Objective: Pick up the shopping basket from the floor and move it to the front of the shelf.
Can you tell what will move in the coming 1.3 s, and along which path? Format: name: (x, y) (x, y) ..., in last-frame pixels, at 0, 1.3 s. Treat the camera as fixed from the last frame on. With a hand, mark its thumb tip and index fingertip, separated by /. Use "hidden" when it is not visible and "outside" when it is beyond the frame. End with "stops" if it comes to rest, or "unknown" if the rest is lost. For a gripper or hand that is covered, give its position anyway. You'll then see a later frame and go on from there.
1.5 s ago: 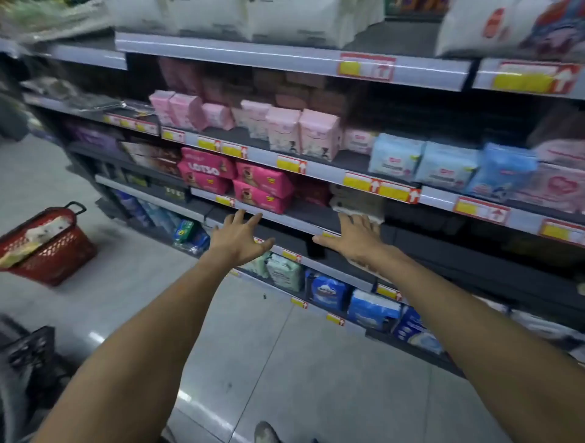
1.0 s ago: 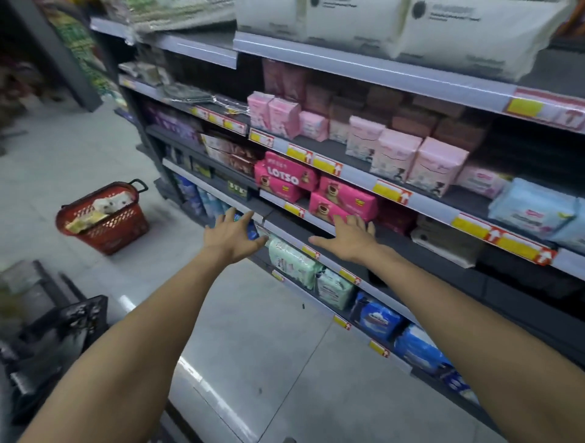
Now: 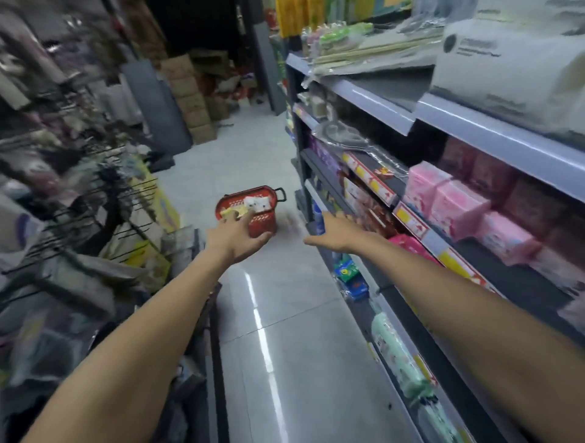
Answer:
left hand: (269, 231)/(251, 212) (224, 141)/(211, 140)
right hand: (302, 240)/(322, 220) (246, 143)/(256, 136)

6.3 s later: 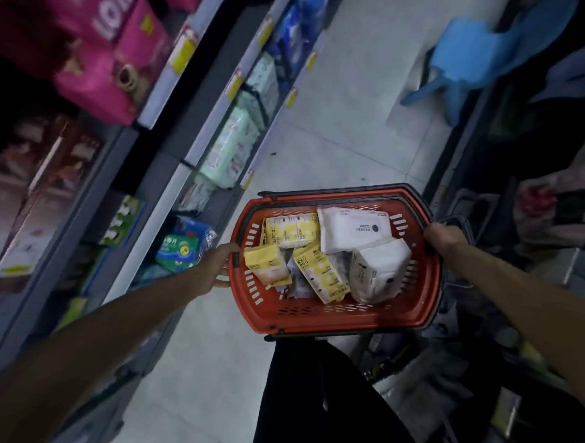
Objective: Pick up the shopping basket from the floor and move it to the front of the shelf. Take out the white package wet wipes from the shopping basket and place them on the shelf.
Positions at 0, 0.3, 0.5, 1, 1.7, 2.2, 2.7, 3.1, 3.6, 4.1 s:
red shopping basket: (335, 263) (364, 197) (380, 153) (414, 62) outside outside outside outside outside outside
white wet wipes pack: (354, 228) (354, 228) (354, 228) (354, 228) (354, 228) (354, 228) (354, 228) (354, 228) (354, 228) outside
left hand: (240, 251)/(245, 258) (284, 152)/(283, 162) (306, 98)/(304, 108) (347, 9)/(347, 20) outside unknown
right hand: (426, 236)/(427, 244) (468, 170)/(462, 186) (488, 130)/(483, 144) (519, 22)/(506, 50) outside unknown

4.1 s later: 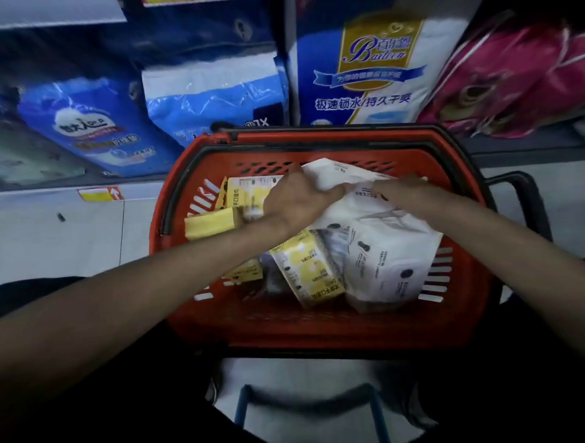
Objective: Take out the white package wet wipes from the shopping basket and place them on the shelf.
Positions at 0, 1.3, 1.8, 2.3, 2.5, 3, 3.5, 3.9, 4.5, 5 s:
white wet wipes pack: (346, 190) (322, 166) (328, 166) (389, 95) (399, 66) outside hidden hidden hidden hidden
left hand: (350, 182)/(312, 193) (306, 132)/(283, 68) (339, 138)/outside (295, 23)/outside (284, 30)/outside (269, 68)/(252, 9) unknown
right hand: (366, 184)/(384, 191) (360, 223)/(374, 184) (326, 185)/(350, 101) (390, 121)/(397, 78) (438, 75)/(427, 44) outside unknown

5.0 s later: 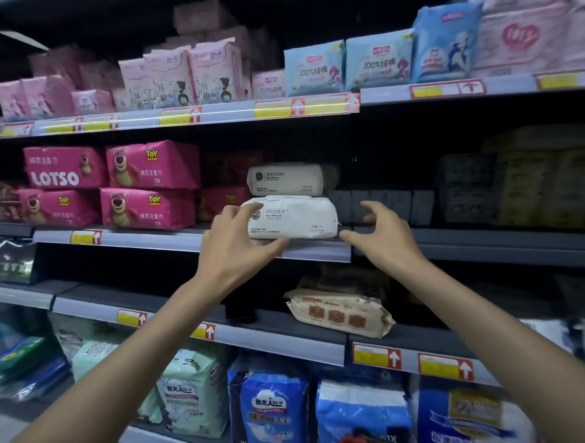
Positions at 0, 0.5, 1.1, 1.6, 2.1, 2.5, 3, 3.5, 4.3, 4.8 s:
white wet wipes pack: (292, 217) (304, 225) stops
white wet wipes pack: outside outside outside outside outside outside outside (480, 441) (408, 313) (299, 202)
left hand: (292, 240)/(267, 207) (433, 352)/(401, 266) outside outside outside outside (409, 439)/outside (434, 434)/(414, 410) (351, 326)/(353, 310) (257, 208)/(265, 208)
right hand: (344, 230)/(364, 200) (451, 371)/(461, 268) outside outside outside outside/(437, 435) outside/(485, 434) outside/(504, 403) (466, 361)/(480, 298) (335, 209)/(348, 173)

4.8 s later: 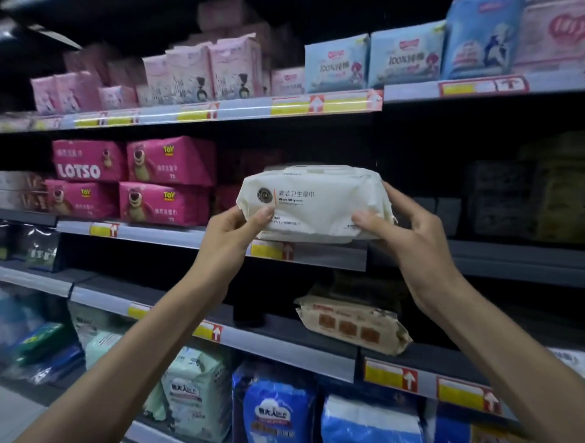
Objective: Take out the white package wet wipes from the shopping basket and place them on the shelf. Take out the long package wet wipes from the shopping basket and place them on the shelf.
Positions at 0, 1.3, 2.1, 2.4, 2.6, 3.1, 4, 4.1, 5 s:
white wet wipes pack: (314, 205) (292, 186) stops
left hand: (269, 208)/(278, 209) (352, 243)/(328, 173) outside/(450, 413) outside outside outside outside outside outside
right hand: (353, 213)/(370, 175) (381, 228)/(413, 175) outside/(534, 413) outside outside outside outside outside outside

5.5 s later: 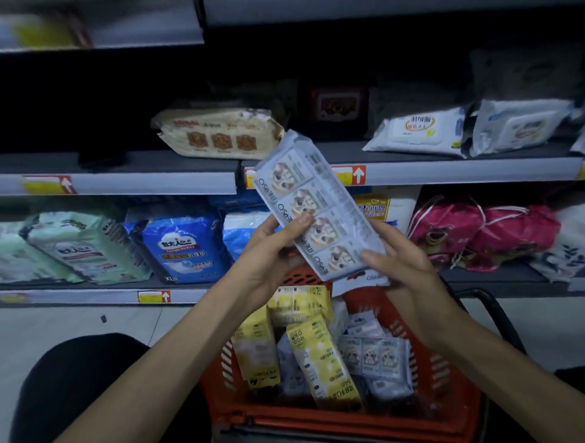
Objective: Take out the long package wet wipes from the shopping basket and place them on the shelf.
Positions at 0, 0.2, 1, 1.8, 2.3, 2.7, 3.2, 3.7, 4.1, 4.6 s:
long pale blue wipes multipack: (318, 208) (312, 174) outside outside outside outside outside hidden hidden hidden
long pale blue wipes multipack: (373, 357) (373, 357) (373, 357) (373, 357) (373, 357) (373, 357) (373, 357) (373, 357) (373, 357) (362, 305)
left hand: (310, 222)/(313, 214) (298, 180)/(308, 179) outside outside outside (328, 44)/outside (333, 249)/(322, 174) (348, 351)/(345, 291) (353, 375)/(353, 319) (330, 295)/(335, 298)
right hand: (361, 250)/(353, 220) (351, 250)/(354, 192) outside outside outside (346, 62)/outside (382, 267)/(388, 174) (387, 365)/(378, 306) (395, 385)/(389, 335) (359, 327)/(363, 276)

